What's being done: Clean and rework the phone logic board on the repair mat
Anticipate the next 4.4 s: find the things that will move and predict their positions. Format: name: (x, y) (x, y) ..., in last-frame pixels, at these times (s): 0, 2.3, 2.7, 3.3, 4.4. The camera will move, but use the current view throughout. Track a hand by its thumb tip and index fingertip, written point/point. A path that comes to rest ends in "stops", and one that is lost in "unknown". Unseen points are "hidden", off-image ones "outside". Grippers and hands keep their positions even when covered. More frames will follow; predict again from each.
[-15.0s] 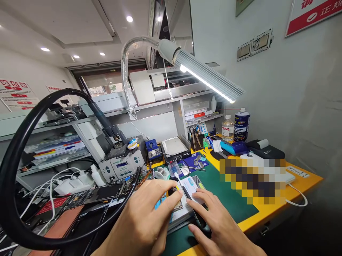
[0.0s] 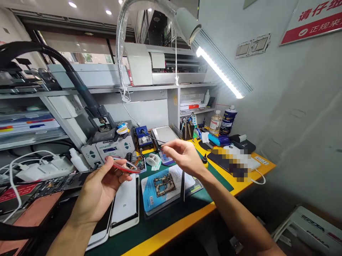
roll of red tape: (125, 167) (130, 172) (130, 169) (130, 172) (128, 165)
left hand: (117, 157)/(121, 161) (132, 168)/(137, 170) (137, 167)/(140, 171) (125, 164)/(135, 171) (137, 175)/(142, 175)
right hand: (162, 150)/(160, 154) (130, 184)/(132, 182) unknown

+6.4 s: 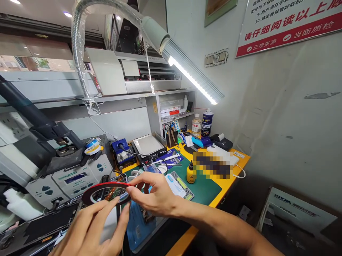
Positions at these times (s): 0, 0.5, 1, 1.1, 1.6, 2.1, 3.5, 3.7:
roll of red tape: (107, 196) (116, 201) (120, 196) (117, 198) (105, 203) stops
right hand: (123, 192)/(124, 192) (125, 196)/(121, 196) (129, 194)/(124, 194) (131, 192)/(124, 191) (128, 198)/(118, 191) (129, 196)/(121, 192) (129, 196)/(130, 193) (127, 196)/(132, 193)

